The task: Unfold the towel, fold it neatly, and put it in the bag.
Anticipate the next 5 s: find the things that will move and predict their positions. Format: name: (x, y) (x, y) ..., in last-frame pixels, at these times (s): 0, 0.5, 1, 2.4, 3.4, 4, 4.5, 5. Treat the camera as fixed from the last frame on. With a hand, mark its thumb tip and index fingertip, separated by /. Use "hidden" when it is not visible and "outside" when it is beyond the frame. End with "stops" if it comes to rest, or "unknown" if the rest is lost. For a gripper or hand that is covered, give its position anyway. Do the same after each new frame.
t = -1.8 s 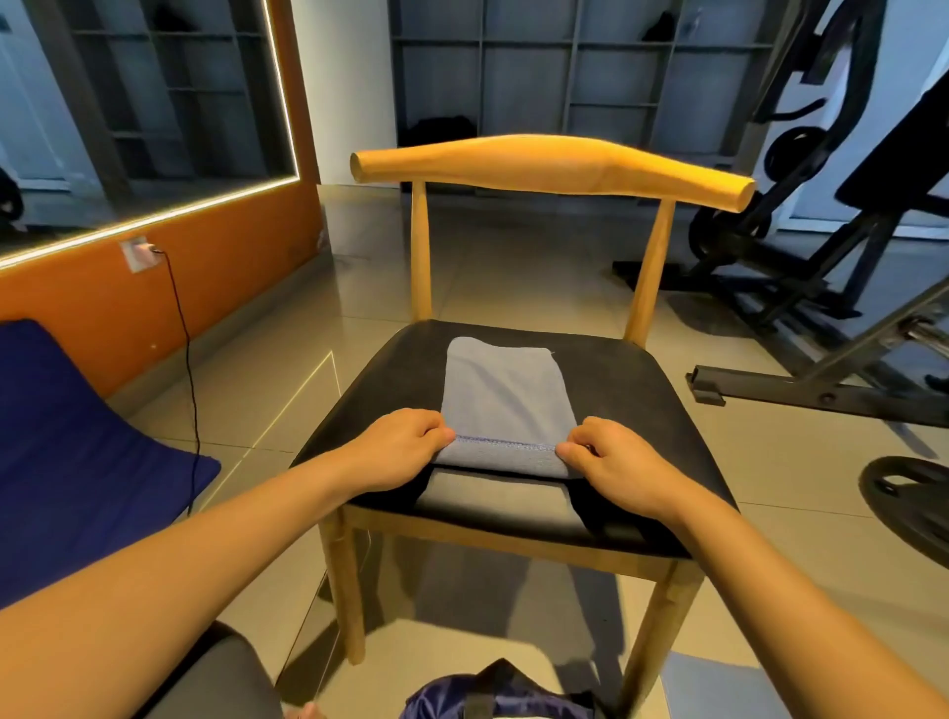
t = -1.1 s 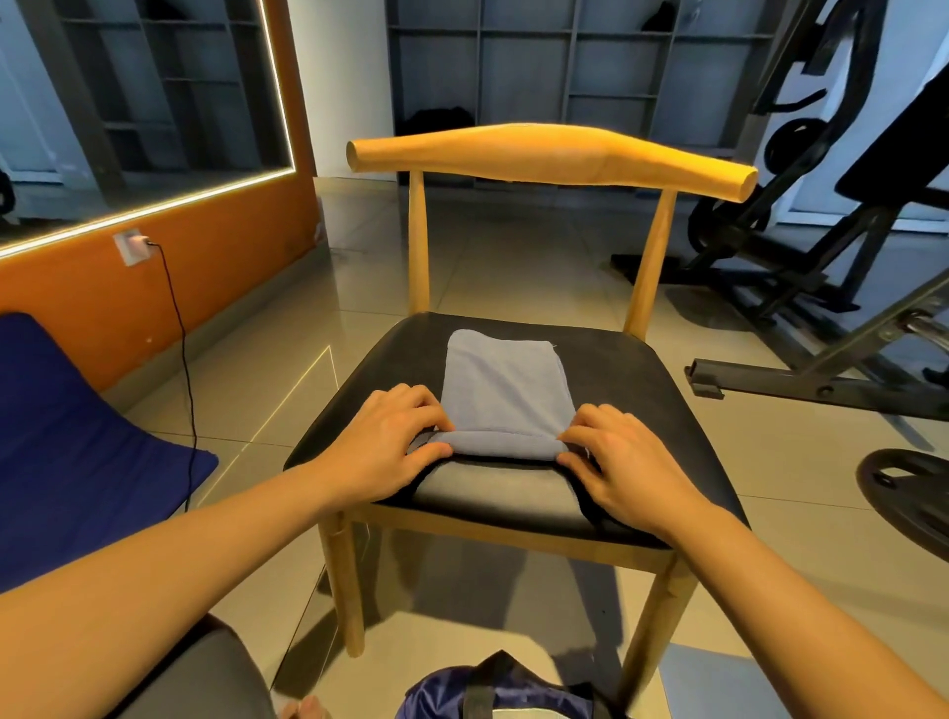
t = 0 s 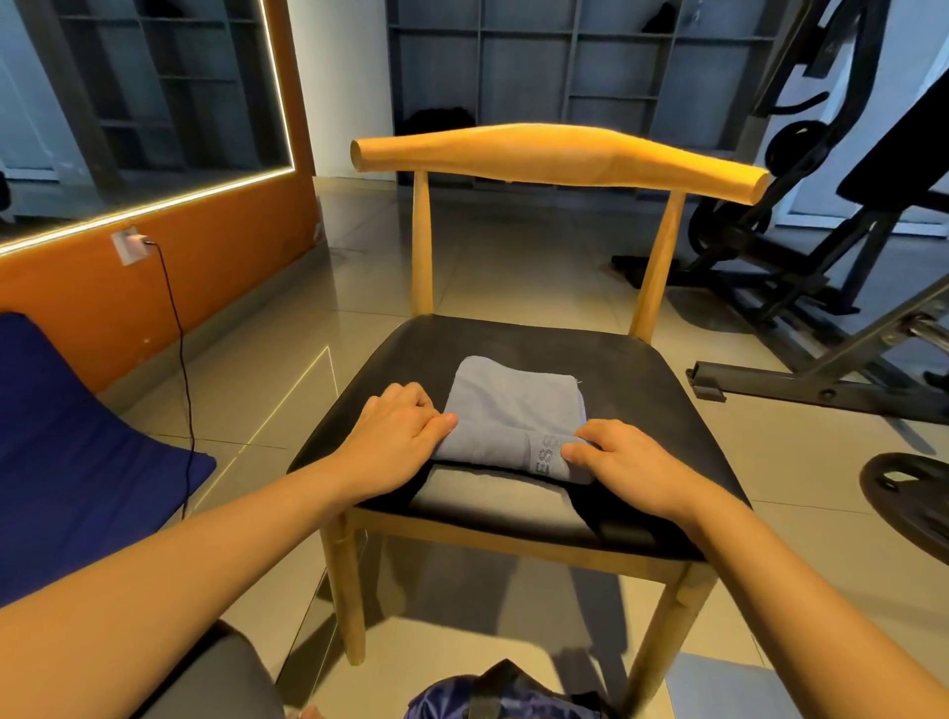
light blue towel: (513, 421) (511, 411) (513, 409) (531, 396) outside outside outside outside
navy duffel bag: (507, 697) (507, 697) (507, 697) (507, 697) (507, 697) outside outside outside
left hand: (449, 414)/(433, 447) (466, 441)/(461, 415) (476, 386)/(465, 392) (523, 350)/(496, 367) outside/(616, 705) (565, 708)/(551, 707) outside outside
right hand: (564, 445)/(598, 467) (553, 453)/(566, 442) (554, 416)/(560, 420) (569, 387)/(577, 421) outside outside outside outside

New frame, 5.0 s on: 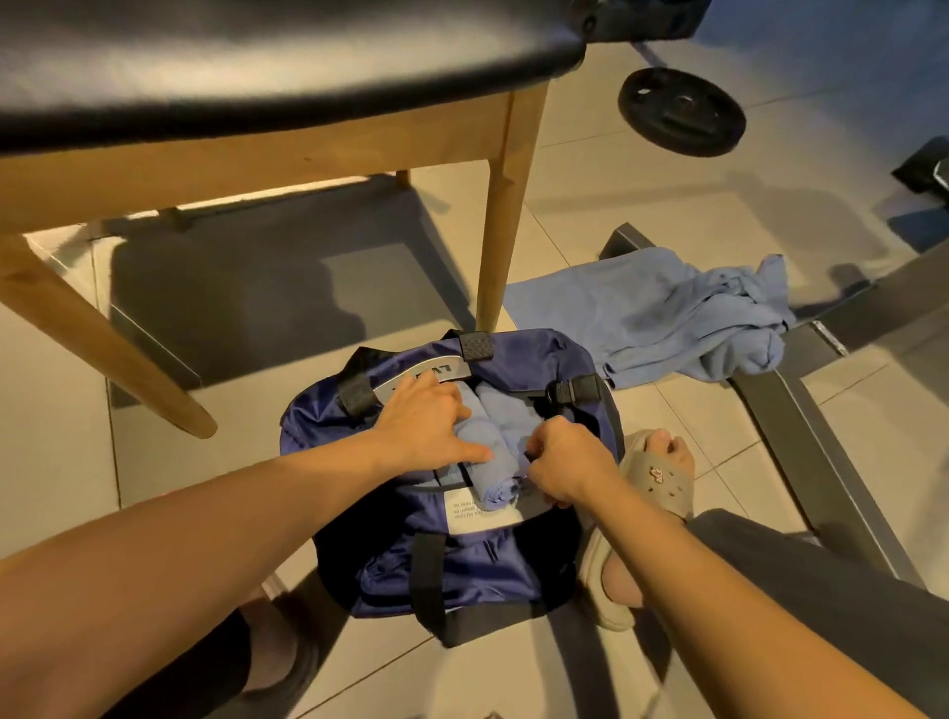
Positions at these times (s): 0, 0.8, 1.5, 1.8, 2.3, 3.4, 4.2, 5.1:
light blue towel: (620, 311) (620, 311) (620, 311) (620, 311) (620, 311) (645, 287) outside outside
navy duffel bag: (449, 482) (449, 476) (450, 478) (450, 478) (451, 448) stops
left hand: (495, 455)/(455, 430) (476, 466)/(469, 433) (454, 438)/(478, 444) (453, 434)/(487, 423) (565, 315)/(567, 303) (640, 217)/(640, 227) outside outside
right hand: (531, 462)/(535, 462) (544, 463)/(538, 477) (533, 464)/(531, 477) (529, 456)/(533, 463) (633, 344)/(635, 361) (663, 263)/(677, 270) outside outside

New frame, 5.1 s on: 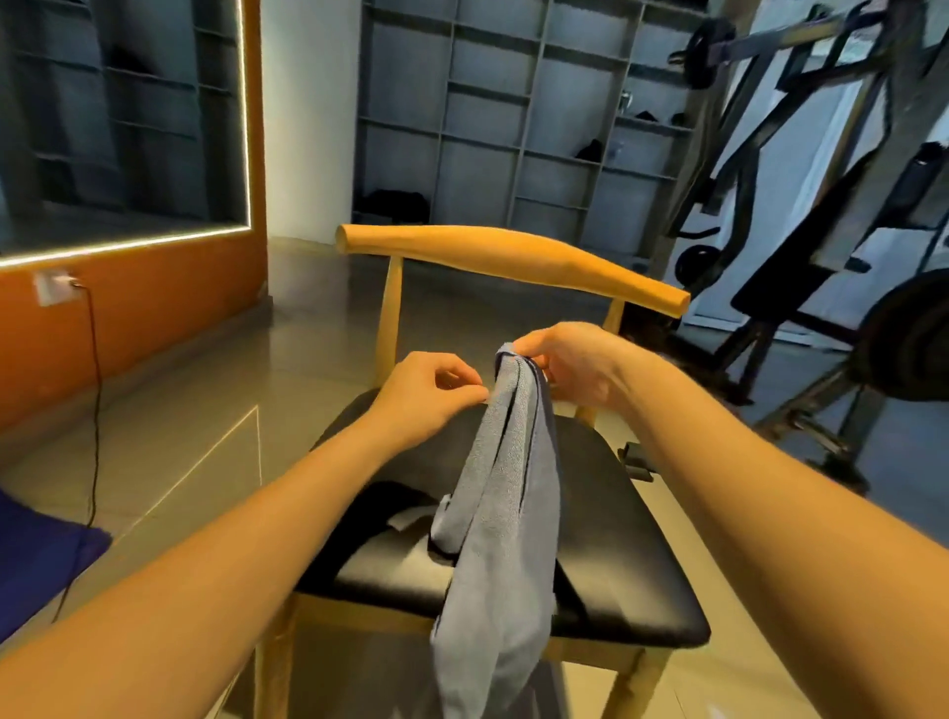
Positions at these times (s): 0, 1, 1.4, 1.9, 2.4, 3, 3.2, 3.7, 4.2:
light blue towel: (501, 526) (473, 478) (493, 428) (529, 435) (527, 461) (510, 470) (510, 472) (520, 498) (530, 505)
left hand: (493, 393)/(485, 385) (513, 261)/(509, 278) (512, 182)/(510, 207) (410, 182)/(395, 193) (450, 361)/(448, 360) (432, 517)/(397, 520) (408, 516)/(392, 523) (509, 438)/(511, 447) (521, 460)/(526, 465)
right hand: (509, 353)/(504, 364) (539, 317)/(531, 325) (553, 293)/(554, 299) (628, 389)/(631, 393) (630, 416)/(622, 408) (547, 521)/(574, 525) (573, 517)/(585, 526) (550, 453)/(547, 471) (552, 481)/(552, 473)

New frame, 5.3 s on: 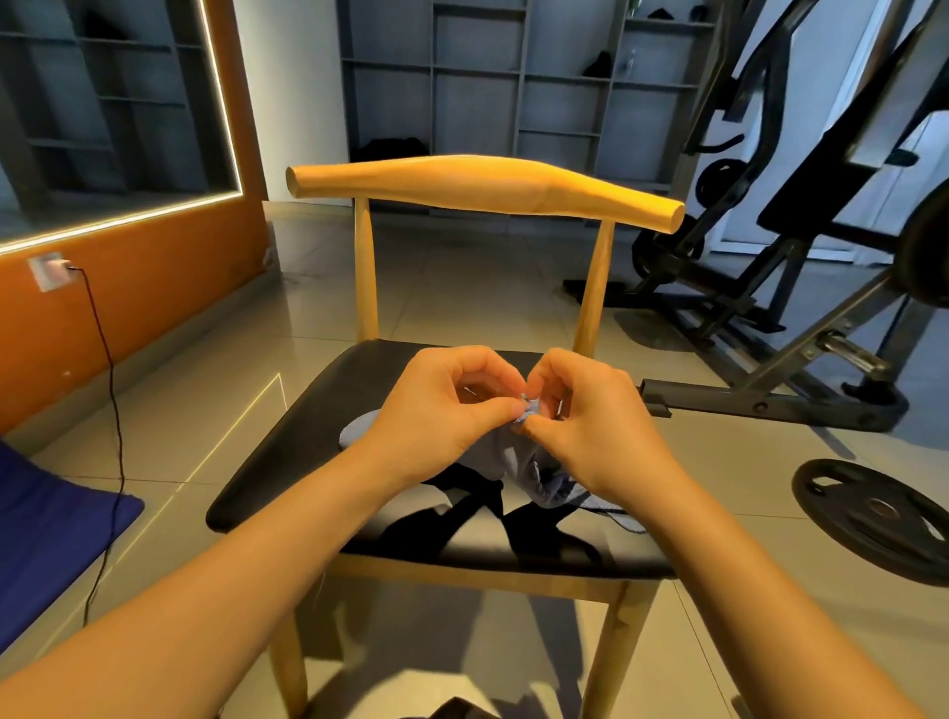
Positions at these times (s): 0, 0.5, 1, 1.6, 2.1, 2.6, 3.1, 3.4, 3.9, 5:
light blue towel: (519, 457) (523, 468) (528, 456) (473, 385) (501, 389) (520, 419) (525, 414) (498, 354) (474, 312) (448, 461)
left hand: (521, 403)/(525, 391) (531, 419)/(535, 400) (516, 396)/(515, 378) (410, 332)/(416, 327) (412, 365)/(423, 359) (460, 477)/(481, 482) (464, 474)/(444, 487) (372, 307)/(365, 316) (293, 126)/(297, 126) (299, 515)/(314, 532)
right hand: (514, 411)/(527, 404) (515, 426)/(531, 424) (519, 410)/(532, 408) (482, 237)/(482, 244) (532, 257)/(533, 263) (569, 292)/(570, 294) (601, 279)/(599, 278) (637, 222)/(635, 222) (659, 115)/(664, 109) (588, 537)/(593, 545)

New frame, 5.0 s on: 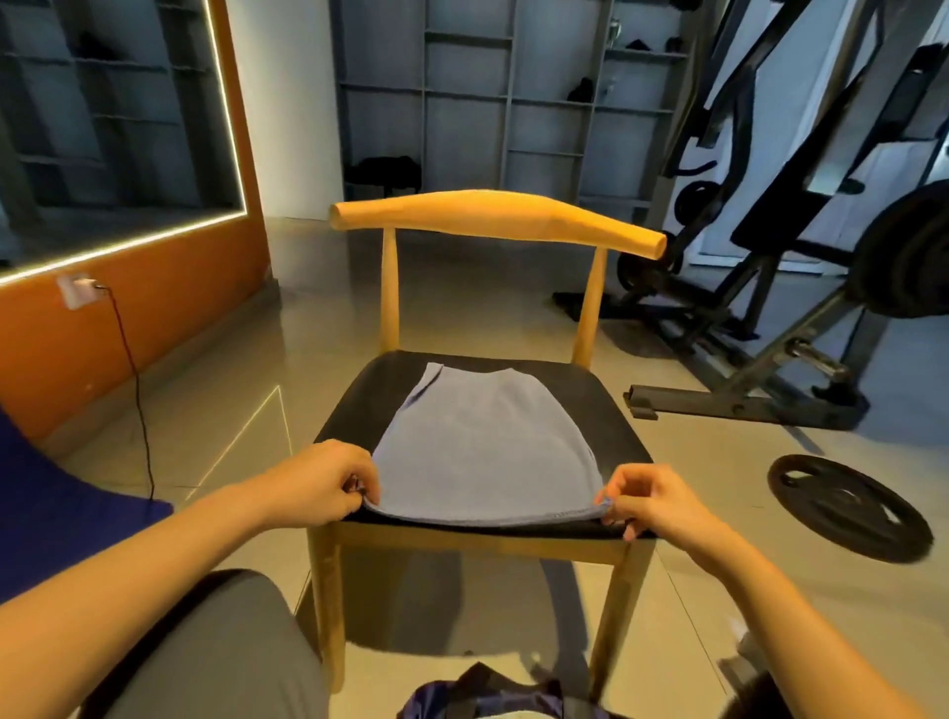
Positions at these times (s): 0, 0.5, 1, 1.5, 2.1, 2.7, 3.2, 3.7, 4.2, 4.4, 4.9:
light blue towel: (485, 448) (489, 470) (482, 489) (484, 477) (495, 477) (499, 484) (504, 481) (503, 483) (504, 483) (502, 485) (493, 462)
left hand: (364, 494)/(380, 506) (415, 419)/(412, 425) (438, 376)/(434, 379) (424, 352)/(426, 350) (504, 393)/(501, 408) (507, 393)/(502, 415) (517, 404)/(513, 389) (524, 407)/(504, 384) (525, 407)/(506, 384) (514, 401)/(501, 387) (428, 366)/(418, 374)
right hand: (599, 505)/(604, 511) (579, 430)/(577, 437) (531, 393)/(538, 397) (544, 386)/(543, 395) (550, 403)/(544, 403) (527, 404)/(526, 406) (559, 403)/(560, 392) (597, 393)/(591, 390) (575, 377)/(584, 391) (572, 390)/(577, 395) (578, 368)/(573, 374)

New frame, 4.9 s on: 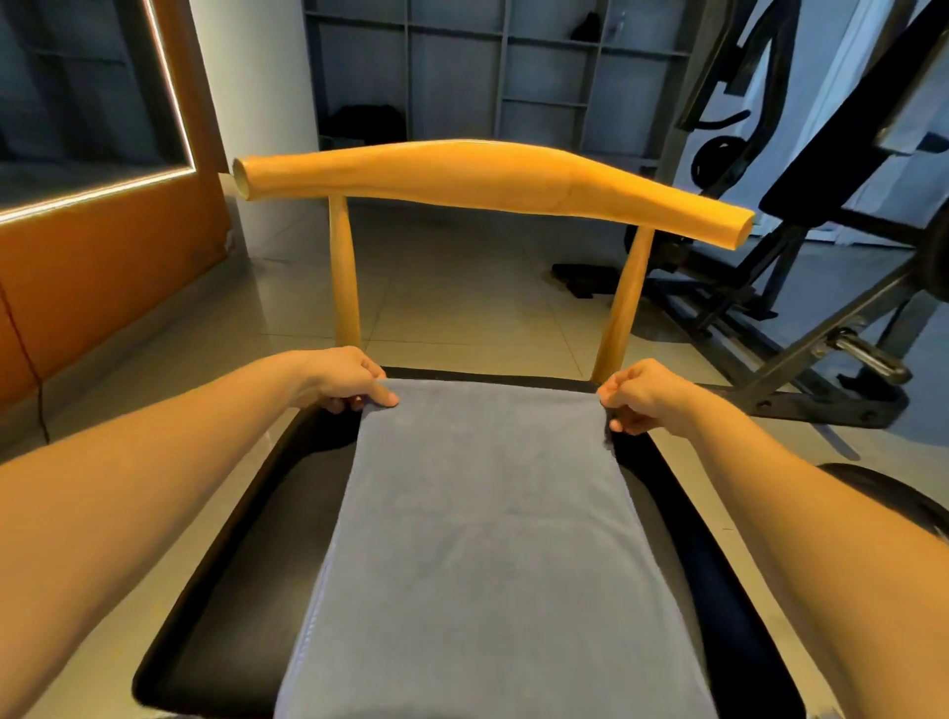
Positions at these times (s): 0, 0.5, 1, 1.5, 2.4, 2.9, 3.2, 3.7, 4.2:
light blue towel: (489, 541) (500, 488) (495, 572) (497, 554) (462, 546) (475, 521) (470, 550) (465, 551) (475, 533)
left hand: (396, 401)/(382, 411) (375, 350)/(379, 350) (309, 578)/(323, 582) (372, 483)/(378, 455) (380, 583)/(371, 581) (380, 579)/(389, 568) (388, 566)/(397, 579) (373, 608)/(389, 572) (403, 538)/(378, 555)
right hand: (607, 399)/(599, 407) (654, 353)/(642, 353) (690, 597)/(667, 607) (638, 507)/(654, 522) (465, 512)/(476, 522) (514, 652)/(500, 635) (517, 618)/(507, 619) (506, 680)/(519, 652) (539, 585)/(533, 581)

